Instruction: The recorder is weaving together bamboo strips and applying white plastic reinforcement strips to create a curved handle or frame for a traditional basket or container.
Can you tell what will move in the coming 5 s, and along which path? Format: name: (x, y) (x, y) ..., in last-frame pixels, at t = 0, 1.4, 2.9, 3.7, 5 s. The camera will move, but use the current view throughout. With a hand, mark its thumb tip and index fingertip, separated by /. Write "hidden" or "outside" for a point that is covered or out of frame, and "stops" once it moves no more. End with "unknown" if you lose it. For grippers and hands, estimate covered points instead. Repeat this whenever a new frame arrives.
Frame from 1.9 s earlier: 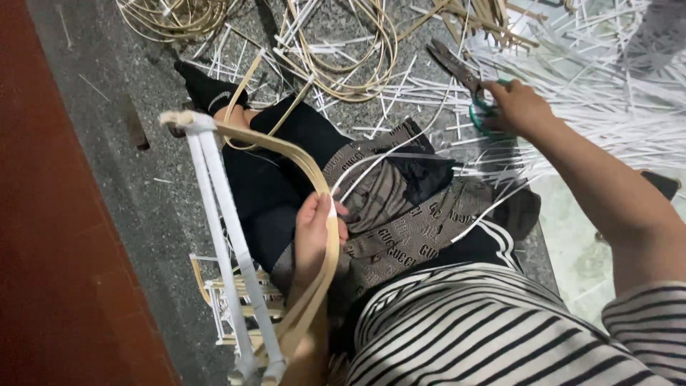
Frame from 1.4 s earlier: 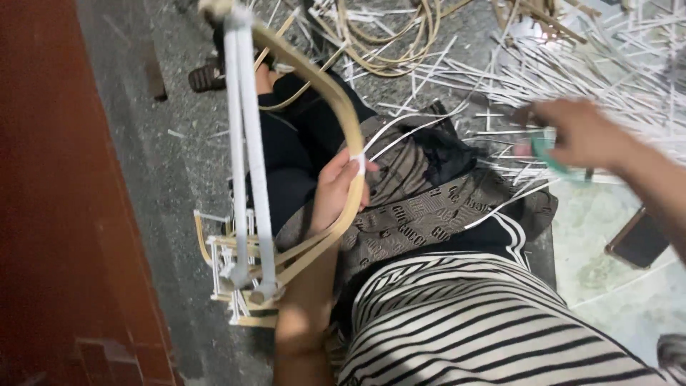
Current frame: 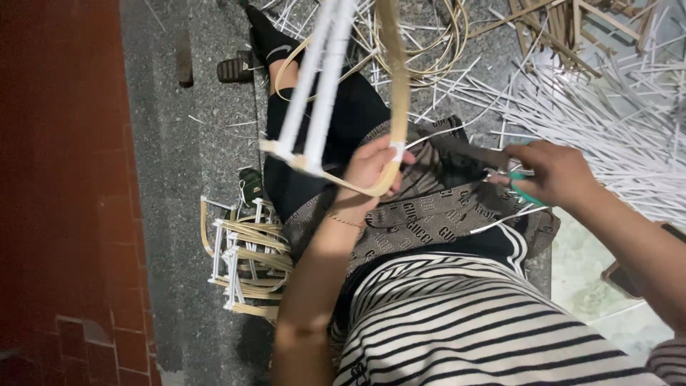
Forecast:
U-shaped bamboo frame with white crossbars: (370, 123) (331, 170) (328, 175) (343, 176) (325, 186)
green-handled scissors: (502, 167) hidden (399, 184) stops
long white plastic strip: (472, 121) (412, 135) stops
white plastic strip: hidden (373, 114) (366, 238) (311, 156) (324, 188)
left hand: (392, 147)/(399, 137) (319, 194)/(301, 167) (321, 194)/(318, 180) (328, 199)/(317, 183) (317, 198)/(309, 182)
right hand: (503, 176)/(512, 146) (399, 72)/(394, 82) (344, 203)/(341, 204) (337, 170)/(345, 172) (341, 165)/(343, 163)

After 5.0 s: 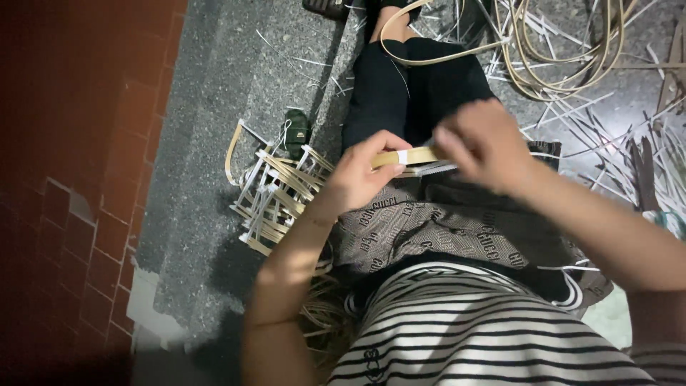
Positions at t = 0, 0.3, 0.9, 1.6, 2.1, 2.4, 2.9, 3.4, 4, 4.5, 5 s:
U-shaped bamboo frame with white crossbars: (420, 157) (442, 153) (435, 160) (433, 162) (429, 141) (416, 135) (412, 123) (452, 143) (452, 134) (417, 120) (456, 135)
white plastic strip: (405, 157) (433, 226) (434, 129) (414, 166) (426, 87) (416, 127) (456, 124) (442, 134) (441, 131) (443, 131) (464, 132)
left hand: (404, 165)/(406, 145) (407, 164)/(407, 151) (413, 171)/(420, 149) (412, 173)/(419, 154) (381, 145)/(394, 128) (368, 125)/(377, 124) (384, 145)/(408, 147) (402, 153)/(423, 162) (405, 151)/(427, 157) (408, 158)/(425, 163) (421, 157)/(435, 158)
right hand: (438, 143)/(439, 141) (423, 203)/(417, 193) (432, 117)/(443, 123) (434, 185)/(438, 181) (453, 107)/(443, 104) (514, 78)/(502, 83) (460, 159)/(452, 158) (431, 151)/(439, 148) (431, 153)/(434, 145) (436, 157)/(442, 148) (465, 140)/(466, 132)

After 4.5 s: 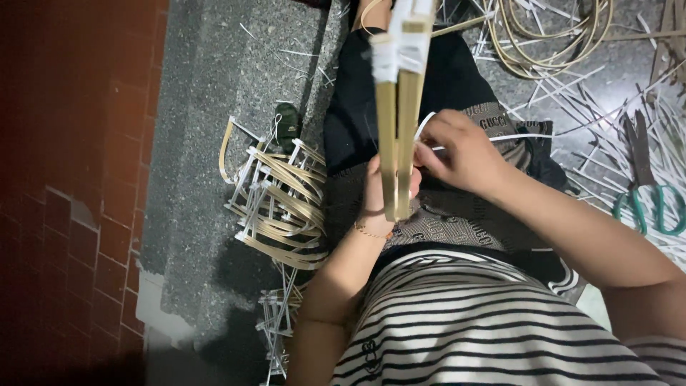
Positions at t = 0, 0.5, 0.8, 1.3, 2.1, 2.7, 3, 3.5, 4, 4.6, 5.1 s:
U-shaped bamboo frame with white crossbars: (399, 113) (441, 124) (403, 127) (428, 135) (406, 131) (393, 119) (388, 116) (365, 100) (368, 84) (358, 112) (363, 119)
green-handled scissors: (644, 180) (644, 180) (644, 180) (644, 180) (644, 180) (644, 180) (644, 180) (644, 180) (626, 191) (557, 196) (527, 196)
white plastic strip: (424, 121) (444, 120) (450, 114) (446, 123) (441, 135) (442, 122) (439, 123) (442, 171) (402, 195) (441, 199) (438, 206)
left hand: (394, 152)/(412, 155) (408, 149)/(423, 149) (394, 149)/(414, 147) (410, 144)/(420, 145) (411, 147)/(432, 156) (397, 139)/(410, 143) (403, 137)/(416, 145) (405, 128)/(417, 128) (417, 129)/(423, 124) (433, 131)/(433, 132) (434, 138)/(435, 139)
right hand: (420, 148)/(425, 139) (445, 129)/(446, 120) (440, 141)/(447, 132) (436, 135)/(447, 133) (427, 143)/(418, 148) (420, 172)/(437, 154) (425, 176)/(430, 165) (495, 195)/(484, 202) (609, 213)/(649, 179) (565, 221)/(586, 192) (525, 222)/(540, 182)

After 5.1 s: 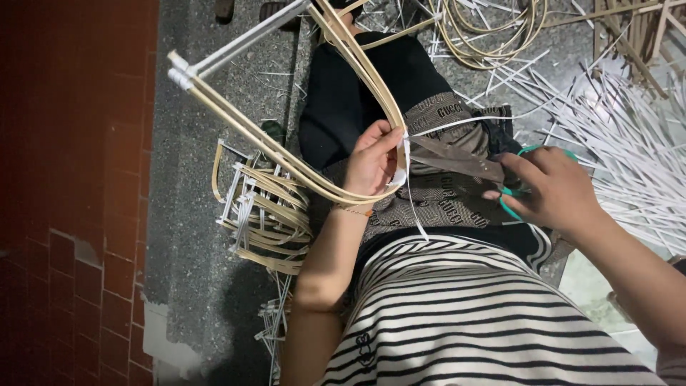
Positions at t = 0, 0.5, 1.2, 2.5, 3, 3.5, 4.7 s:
U-shaped bamboo frame with white crossbars: (327, 123) (321, 106) (351, 171) (351, 171) (351, 171) (354, 160) (379, 146)
green-handled scissors: (495, 174) (569, 136) (591, 110) (591, 135) (598, 118) stops
long white plastic strip: (488, 118) (488, 118) (470, 107) (425, 99) (363, 168) (429, 65) (412, 161)
left hand: (396, 131)/(397, 132) (346, 155)/(345, 147) (433, 131)/(429, 129) (414, 121)/(416, 118) (247, 180)/(251, 182) (345, 223)/(347, 219) (348, 166)/(340, 146)
right hand: (499, 199)/(504, 158) (547, 156)/(576, 139) (587, 143)/(604, 117) (571, 156)/(598, 129) (546, 157)/(543, 163) (566, 51)/(558, 66) (390, 191)/(392, 183)

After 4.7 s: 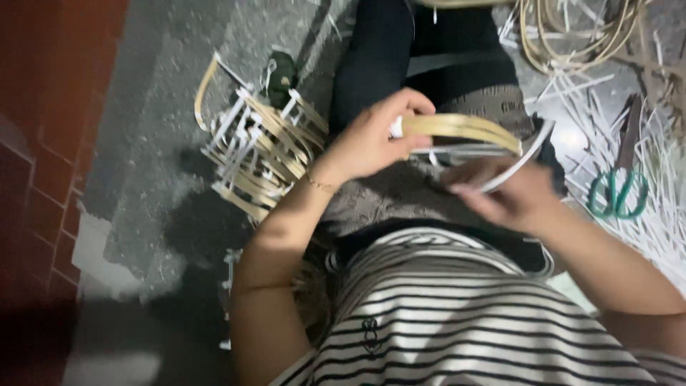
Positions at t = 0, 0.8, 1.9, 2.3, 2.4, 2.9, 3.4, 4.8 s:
U-shaped bamboo frame with white crossbars: (456, 129) (453, 142) (445, 130) (441, 119) (445, 120) (436, 150) (455, 148) (462, 156)
long white plastic strip: (520, 163) (513, 176) (442, 103) (427, 158) (429, 161) (487, 119) (486, 82) (492, 94)
left hand: (429, 141)/(429, 115) (431, 154)/(445, 133) (431, 141)/(443, 118) (429, 128)/(435, 113) (431, 125)/(437, 112) (431, 154)/(434, 136) (437, 160)/(443, 134) (447, 171)/(456, 144)
right hand: (467, 185)/(474, 177) (449, 177)/(459, 166) (472, 143)/(468, 126) (461, 146)/(453, 134) (448, 148)/(437, 145) (450, 119)/(456, 124) (434, 114)/(451, 129) (445, 104)/(460, 130)

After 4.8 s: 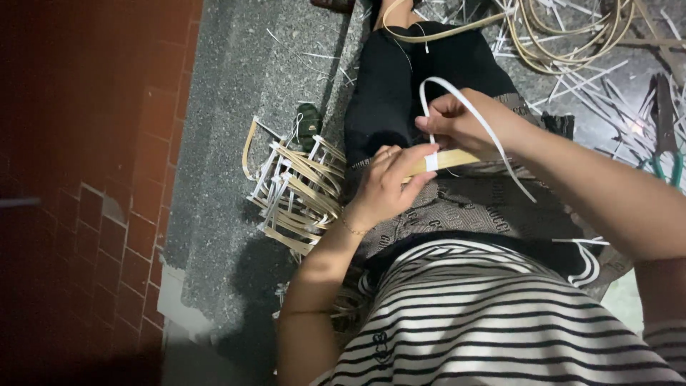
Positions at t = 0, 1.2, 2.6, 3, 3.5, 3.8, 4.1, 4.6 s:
U-shaped bamboo frame with white crossbars: (450, 160) (450, 154) (408, 125) (357, 123) (427, 125) (439, 133) (428, 128) (419, 116)
long white plastic strip: (461, 99) (382, 147) (388, 131) (443, 117) (495, 88) (490, 77) (508, 111) (487, 135)
left hand: (432, 175)/(433, 149) (414, 169)/(427, 144) (355, 135)/(370, 129) (364, 145)/(382, 140) (399, 157)/(414, 158) (402, 153)/(419, 158) stops
right hand: (420, 116)/(441, 136) (410, 130)/(420, 147) (415, 126)/(410, 122) (564, 106)/(555, 113) (443, 137)/(438, 120) (435, 140)/(437, 122) (431, 156)/(424, 134) (431, 153)/(425, 137)

